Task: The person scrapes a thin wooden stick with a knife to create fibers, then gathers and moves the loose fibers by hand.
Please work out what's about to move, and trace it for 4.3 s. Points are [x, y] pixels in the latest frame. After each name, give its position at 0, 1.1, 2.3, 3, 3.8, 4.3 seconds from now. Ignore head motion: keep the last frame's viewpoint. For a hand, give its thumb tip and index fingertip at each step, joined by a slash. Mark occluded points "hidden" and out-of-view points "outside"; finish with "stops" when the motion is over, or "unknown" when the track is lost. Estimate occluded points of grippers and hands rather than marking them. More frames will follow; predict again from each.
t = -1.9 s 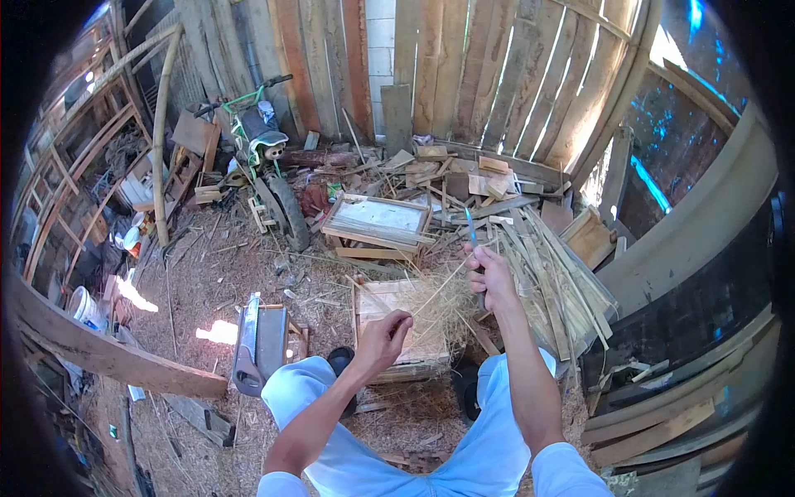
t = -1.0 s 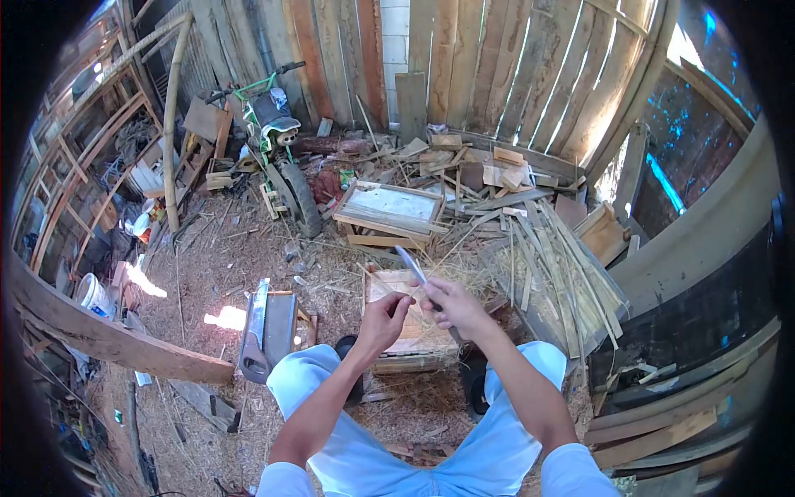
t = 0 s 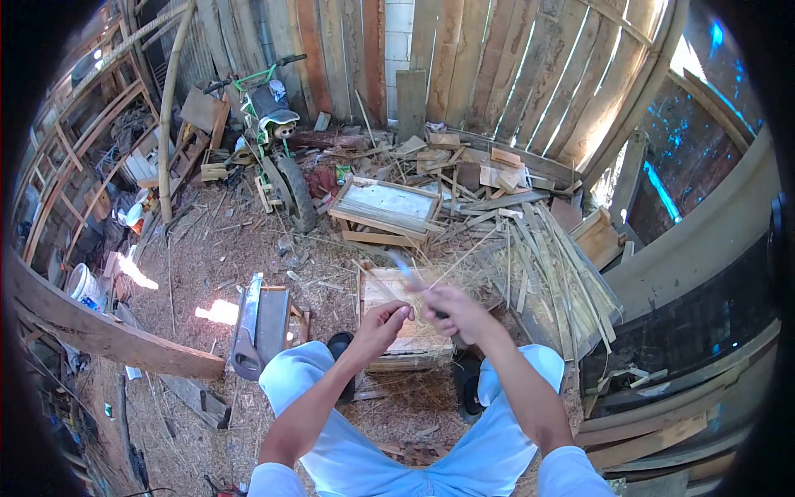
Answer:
knife with dark handle: [425, 293] [434, 278] [528, 250] [425, 287] [476, 265] [506, 244]
thin wooden stick: [455, 265] [450, 265] [436, 284] [403, 293] [390, 268] [424, 263]
left hand: [408, 306]/[414, 318] [403, 309]/[408, 319] [395, 315]/[396, 328] [398, 283]/[402, 281] [314, 254]/[320, 254] [345, 270]/[346, 269]
right hand: [428, 292]/[413, 294] [439, 274]/[422, 280] [527, 237]/[514, 238] [412, 299]/[413, 297] [467, 272]/[465, 279] [497, 244]/[493, 260]

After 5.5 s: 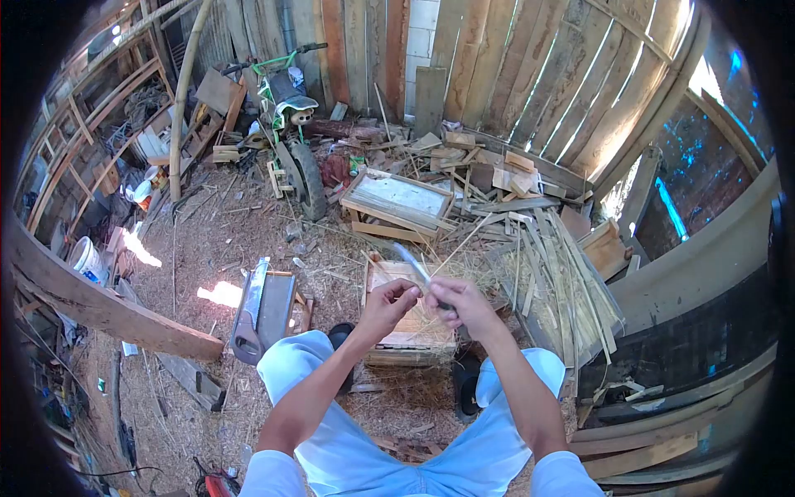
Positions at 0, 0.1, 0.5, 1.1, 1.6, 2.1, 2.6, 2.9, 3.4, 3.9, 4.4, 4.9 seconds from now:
knife with dark handle: [429, 283] [445, 272] [422, 293] [437, 280] [465, 267] [480, 265] [438, 280] [499, 249] [421, 294] [425, 293] [434, 286] [537, 253]
thin wooden stick: [456, 250] [454, 256] [452, 265] [458, 258] [458, 270] [443, 259] [460, 258] [459, 277] [446, 250] [449, 251] [458, 258] [438, 276]
left hand: [417, 288]/[422, 291] [416, 293]/[419, 296] [418, 295]/[416, 294] [415, 295]/[413, 295] [420, 301]/[417, 301] [404, 295]/[404, 298] [419, 296]/[422, 303] [418, 305]/[419, 312] [413, 291]/[418, 299] [414, 288]/[419, 296] [417, 292]/[421, 300] [402, 308]/[403, 317]
right hand: [438, 284]/[425, 282] [449, 274]/[438, 271] [427, 293]/[416, 300] [445, 278]/[433, 284] [471, 267]/[462, 267] [484, 267]/[473, 262] [446, 283]/[437, 286] [506, 249]/[499, 248] [432, 293]/[421, 289] [432, 296]/[421, 277] [445, 287]/[433, 292] [538, 238]/[530, 228]

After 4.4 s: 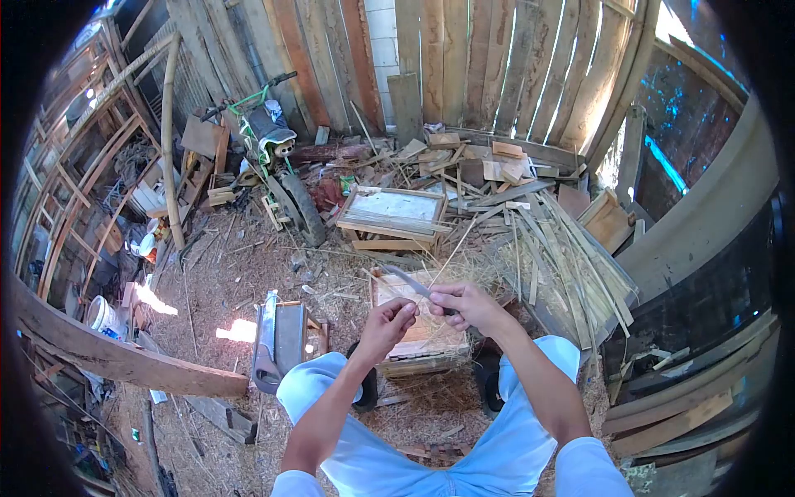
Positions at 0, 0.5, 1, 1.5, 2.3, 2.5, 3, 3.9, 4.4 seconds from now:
knife with dark handle: [426, 293] [528, 241] [416, 303] [417, 309] [470, 270] [417, 315] [537, 249] [545, 235] [441, 286]
thin wooden stick: [447, 261] [431, 282] [435, 261] [441, 265] [433, 267] [438, 266] [428, 273] [431, 270] [381, 256]
left hand: [412, 302]/[418, 309] [400, 319]/[404, 328] [405, 306]/[411, 315] [410, 309]/[415, 313] [403, 311]/[408, 319] [408, 309]/[412, 317] [397, 320]/[399, 324] [393, 315]/[396, 320] [391, 275]/[394, 273]
right hand: [437, 292]/[427, 299] [526, 225]/[516, 217] [421, 304]/[410, 303] [424, 311]/[412, 313] [475, 272]/[462, 260] [420, 316]/[407, 312] [524, 235]/[515, 227] [545, 228]/[538, 223] [428, 289]/[430, 287]

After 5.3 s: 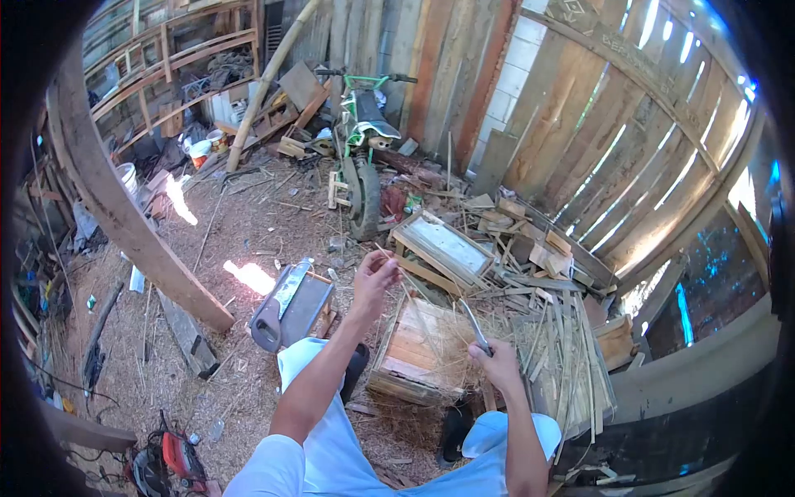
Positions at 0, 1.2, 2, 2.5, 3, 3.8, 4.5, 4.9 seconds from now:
knife with dark handle: [482, 342] [505, 318] [492, 314] [496, 315] [472, 326] [466, 330] [461, 334] [508, 314]
thin wooden stick: [420, 292] [447, 314] [478, 331] [453, 328] [467, 332] [460, 335] stops
left hand: [394, 259]/[391, 252] [448, 317]/[451, 311] [472, 334]/[474, 339] [456, 327]/[461, 328] [465, 333]/[468, 334] [459, 335]/[464, 337] [453, 336]/[454, 335] [458, 342]/[456, 343]
right hand: [472, 346]/[472, 347] [495, 320]/[496, 314] [481, 322]/[480, 319] [497, 321]/[507, 304] [477, 330]/[466, 329] [473, 334]/[462, 334] [465, 336]/[454, 330] [511, 318]/[501, 315]

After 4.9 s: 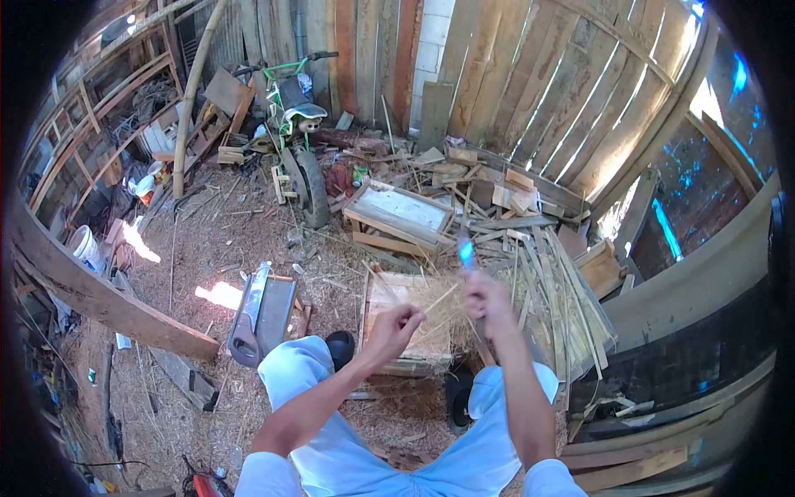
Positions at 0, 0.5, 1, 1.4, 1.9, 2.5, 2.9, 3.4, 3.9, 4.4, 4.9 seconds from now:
knife with dark handle: [471, 271] [442, 288] [441, 290] [461, 285] [439, 292] [480, 274] [447, 290] [450, 300] [548, 269] [441, 293] [517, 274]
thin wooden stick: [426, 311] [423, 297] [428, 302] [419, 300] [437, 294] [451, 296] [459, 276] [468, 287] [447, 288] [470, 281] [459, 290]
left hand: [423, 314]/[422, 314] [420, 304]/[421, 303] [424, 307]/[421, 307] [412, 305]/[409, 306] [429, 308]/[426, 305] [425, 317]/[420, 318] [425, 309]/[421, 308] [426, 316]/[421, 315] [404, 318]/[401, 318] [423, 312]/[424, 311] [411, 319]/[410, 320]
right hand: [475, 274]/[464, 273] [450, 288]/[440, 282] [444, 294]/[434, 296] [466, 289]/[458, 282] [445, 292]/[434, 291] [481, 274]/[469, 276] [449, 293]/[442, 301] [464, 296]/[454, 294] [552, 261]/[544, 257] [450, 295]/[438, 301] [518, 265]/[510, 261]

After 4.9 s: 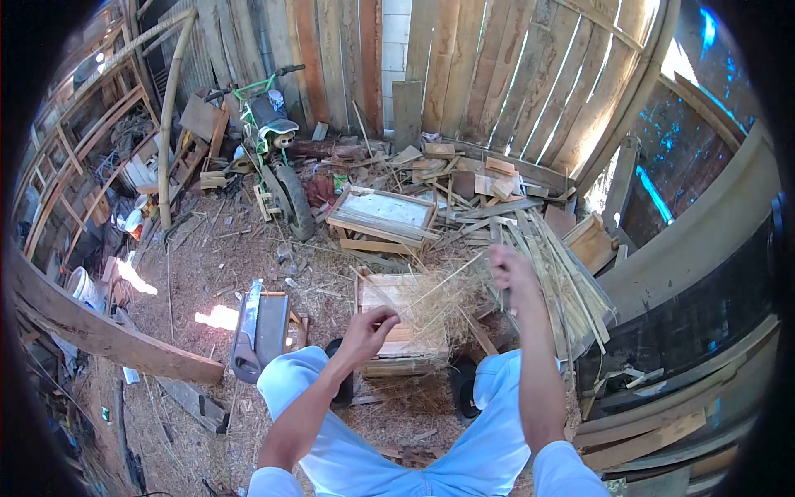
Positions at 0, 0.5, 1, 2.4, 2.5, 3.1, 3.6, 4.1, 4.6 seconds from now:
knife with dark handle: [499, 258] [411, 296] [531, 255] [416, 292] [429, 283] [549, 260] [431, 272] [496, 266] [484, 269]
thin wooden stick: [442, 282] [444, 270] [427, 271] [438, 276] [441, 279] [412, 280] [427, 266] [415, 264] [429, 281]
left hand: [398, 317]/[397, 318] [404, 308]/[405, 309] [386, 312]/[387, 318] [398, 312]/[399, 313] [398, 313]/[400, 313] [372, 316]/[373, 313] [384, 294]/[385, 292] [374, 294]/[373, 291] [393, 303]/[391, 303]
right hand: [499, 249]/[490, 247] [413, 296]/[403, 301] [524, 244]/[515, 240] [422, 291]/[410, 297] [436, 282]/[423, 288] [550, 242]/[539, 239] [434, 271]/[426, 270] [500, 248]/[491, 242] [486, 247]/[475, 248]

